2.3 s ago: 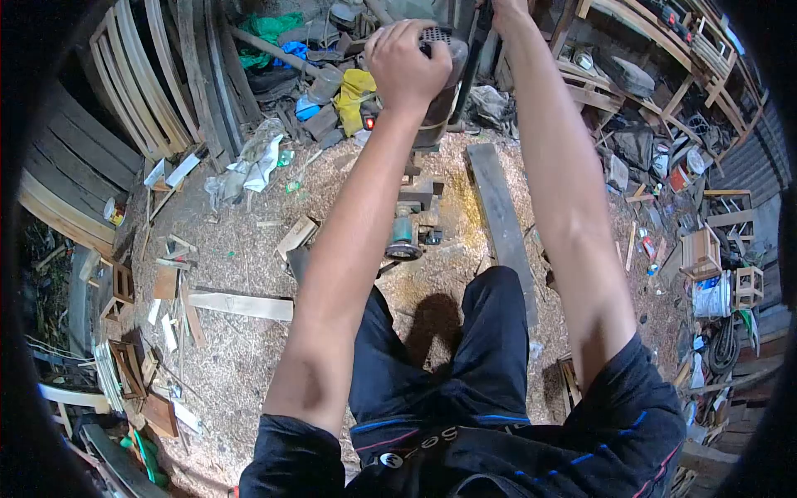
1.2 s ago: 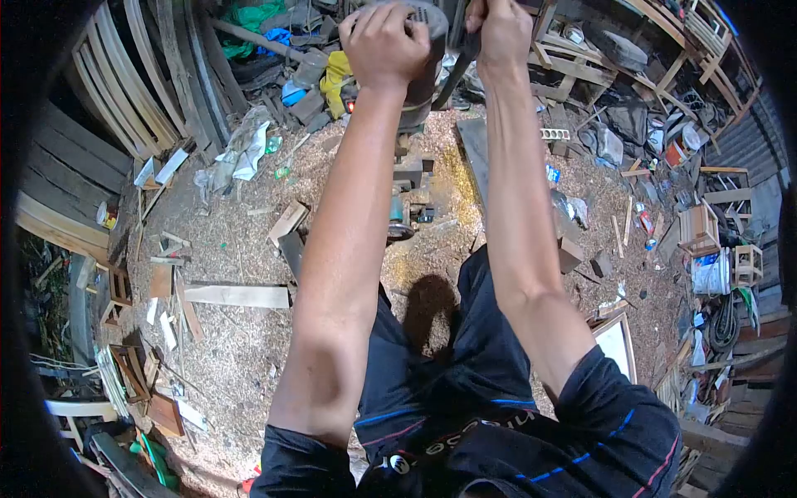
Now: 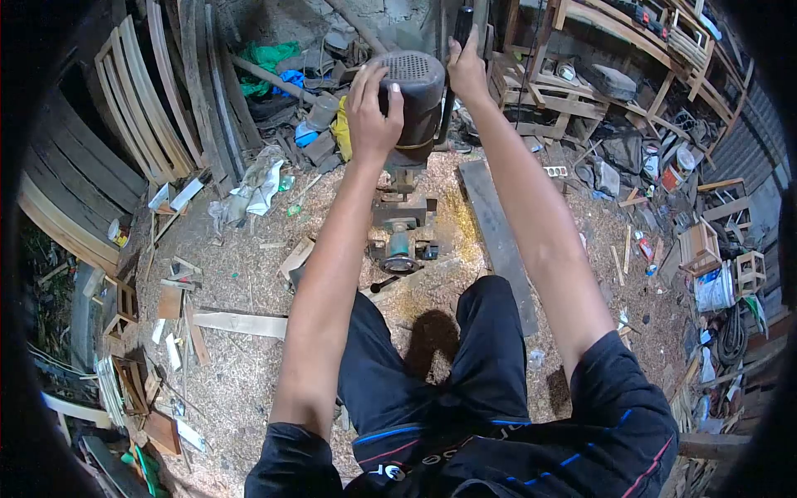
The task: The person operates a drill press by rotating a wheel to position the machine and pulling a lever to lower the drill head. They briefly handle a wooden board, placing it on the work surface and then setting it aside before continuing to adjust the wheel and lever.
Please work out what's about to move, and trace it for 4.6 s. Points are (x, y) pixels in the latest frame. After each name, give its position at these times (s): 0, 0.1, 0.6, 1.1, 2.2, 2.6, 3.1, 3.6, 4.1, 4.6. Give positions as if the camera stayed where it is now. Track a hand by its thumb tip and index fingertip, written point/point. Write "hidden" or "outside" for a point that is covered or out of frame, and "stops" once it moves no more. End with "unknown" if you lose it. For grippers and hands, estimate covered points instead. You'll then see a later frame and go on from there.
long drill press feed lever with black grip: (455, 72) (451, 72) (452, 50) (449, 74) (449, 74) (449, 74) (449, 74) (455, 67) (455, 88) (459, 108)
left hand: (393, 83)/(386, 67) (397, 80)/(390, 65) (395, 70)/(390, 49) (384, 264)/(376, 258) (366, 291)/(367, 288) (375, 285)/(372, 279) (384, 75)/(381, 62) (416, 45)/(407, 40) (423, 54)/(412, 54) (423, 61)/(410, 57)
right hand: (451, 42)/(472, 32) (449, 39)/(470, 29) (452, 56)/(454, 55) (424, 267)/(427, 253) (408, 291)/(415, 260) (411, 282)/(416, 255) (456, 67)/(462, 57) outside/(449, 1) (470, 1)/(455, 18) (481, 46)/(463, 56)

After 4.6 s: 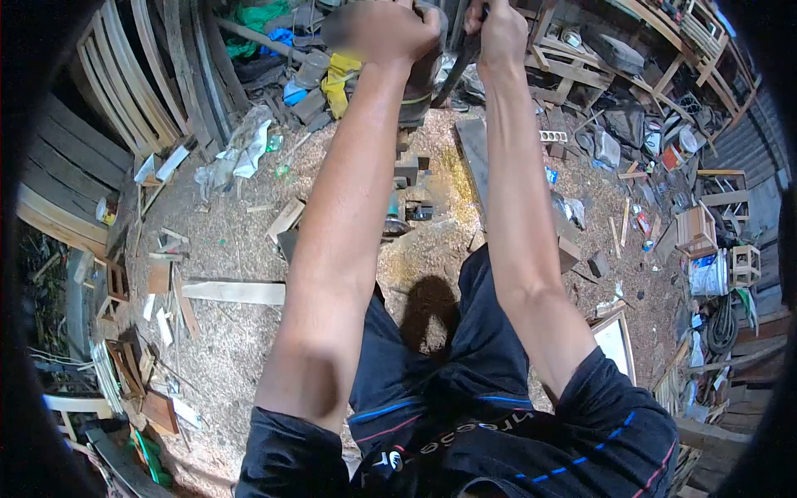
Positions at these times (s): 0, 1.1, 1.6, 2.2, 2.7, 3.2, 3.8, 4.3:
long drill press feed lever with black grip: (463, 57) (451, 40) (448, 17) hidden hidden hidden hidden outside
grey drill press motor head: (421, 60) (416, 61) (417, 40) (402, 56) (402, 56) (402, 56) (402, 56) (425, 37)
round metal handwheel: (395, 228) (395, 228) (395, 228) (380, 224) (380, 224) (379, 224) (387, 224) (387, 224)
left hand: (426, 3)/outside outside outside (360, 238)/(356, 234) (352, 252)/(355, 253) (348, 252)/(349, 255) (350, 115)/(344, 103) outside
right hand: outside/(471, 0) outside (449, 16)/(457, 6) (390, 244)/(397, 210) (389, 250)/(397, 210) (389, 250)/(396, 211) (439, 125)/(441, 116) outside

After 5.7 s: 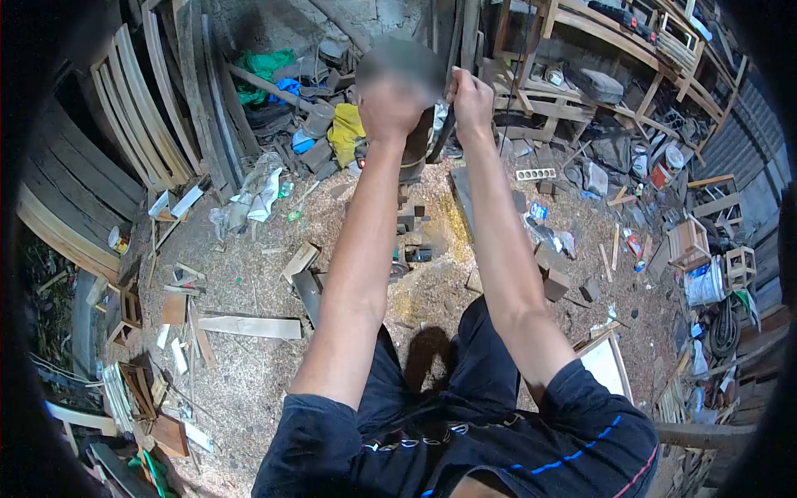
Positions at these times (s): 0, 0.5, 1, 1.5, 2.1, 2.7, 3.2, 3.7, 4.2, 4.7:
long drill press feed lever with black grip: (447, 122) (430, 145) (436, 106) (420, 93) (420, 93) (420, 93) (420, 93) (420, 93) (420, 93) (436, 103)
grey drill press motor head: (417, 112) (417, 121) (416, 124) (408, 122) (400, 121) (400, 121) (400, 121) (400, 121) (415, 115) (415, 127)
round metal handwheel: (398, 269) (398, 269) (398, 269) (398, 269) (384, 264) (381, 263) (381, 265) (388, 266) stops
left hand: (409, 85)/(402, 82) (410, 90)/(402, 86) (410, 78)/(403, 74) (385, 94)/(378, 80) (372, 298)/(359, 280) (381, 306)/(361, 291) (372, 279)/(361, 274) (358, 143)/(352, 135) (403, 81)/(402, 69) (408, 90)/(406, 83)
right hand: (457, 66)/(449, 86) (460, 112)/(452, 130) (443, 57)/(453, 53) (432, 128)/(432, 122) (391, 298)/(395, 258) (391, 299)/(393, 259) (392, 286)/(395, 251) (435, 148)/(435, 140) (421, 27)/(456, 25) (452, 29)/(441, 44)

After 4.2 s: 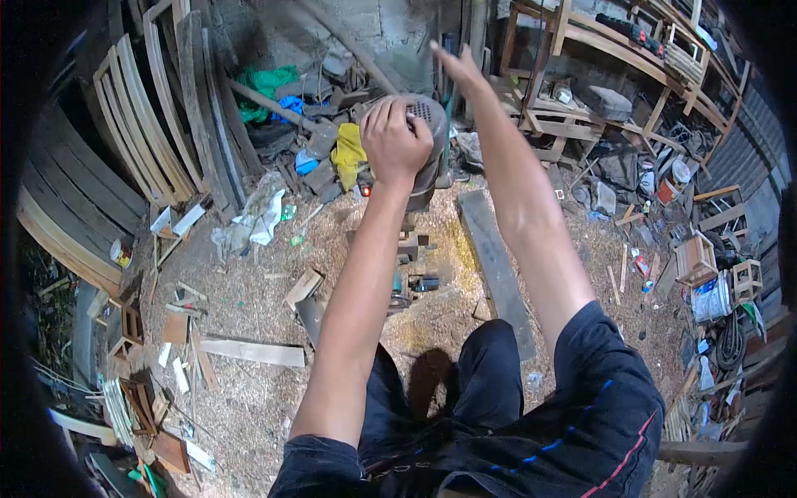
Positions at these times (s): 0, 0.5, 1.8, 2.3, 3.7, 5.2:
long drill press feed lever with black grip: (440, 85) (453, 137) (459, 143) (443, 105) hidden (453, 101)
round metal handwheel: (397, 303) (397, 303) (397, 303) (397, 303) (375, 288) (392, 299)
left hand: (411, 114)/(411, 100) (418, 124)/(415, 115) (418, 119)/(417, 108) (390, 164)/(374, 139) (388, 338)/(370, 319) (394, 119)/(401, 95)
right hand: (430, 48)/(466, 45) (464, 51)/(452, 69) (471, 80)/(477, 65) (455, 189)/(460, 179) (390, 331)/(395, 290) (444, 37)/(442, 56)

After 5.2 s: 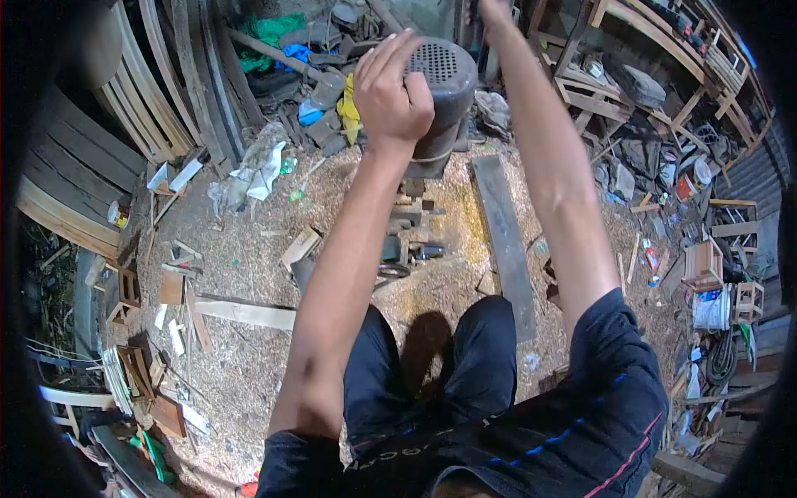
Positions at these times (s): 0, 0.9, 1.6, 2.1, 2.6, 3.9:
long drill press feed lever with black grip: (483, 56) (482, 157) (477, 190) (474, 93) hidden hidden
grey drill press motor head: (438, 100) (438, 118) (436, 118) (436, 107) (422, 121) (422, 121)
left hand: (407, 71)/(420, 41) (410, 97)/(427, 73) (407, 96)/(422, 78) (411, 69)/(423, 56) (358, 139)/(350, 115) (368, 289)/(367, 292)
right hand: outside/(471, 4) (521, 83)/(502, 111) (528, 144)/(501, 152) (483, 23)/(496, 4) (472, 169)/(472, 165) (404, 275)/(389, 261)

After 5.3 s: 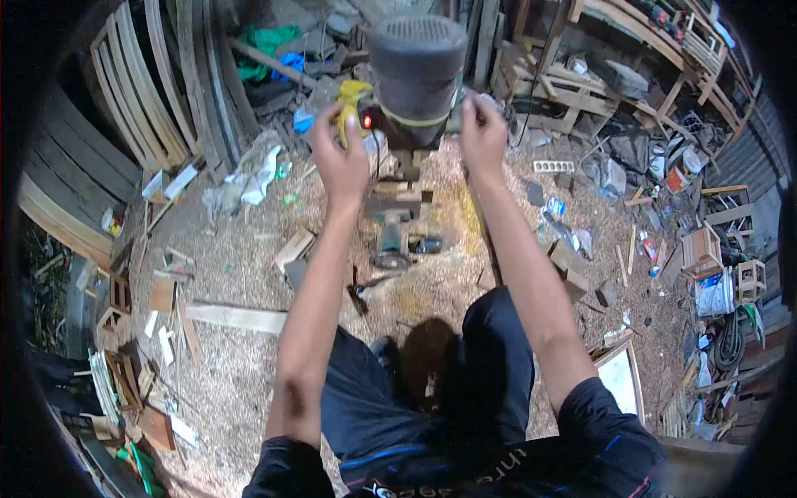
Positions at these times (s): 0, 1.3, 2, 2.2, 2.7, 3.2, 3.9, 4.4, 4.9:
long drill press feed lever with black grip: hidden (481, 116) (480, 136) (499, 109) (473, 62) (466, 42) hidden hidden hidden
grey drill press motor head: (416, 77) (432, 89) (428, 94) (428, 90) (425, 83) (421, 80) (419, 102) stops
left hand: (355, 123)/(344, 113) (432, 79)/(420, 50) (431, 106)/(412, 58) (430, 96)/(413, 47) (432, 83)/(392, 31) (431, 83)/(365, 46) (360, 264)/(355, 263) (359, 288)/(351, 283) (365, 286)/(361, 286)
right hand: (467, 106)/(466, 98) (508, 59)/(495, 94) (516, 101)/(496, 127) (505, 60)/(501, 65) (480, 11)/(494, 1) (469, 58)/(470, 58) (397, 271)/(392, 251) (408, 265)/(396, 247) (408, 263)/(398, 248)

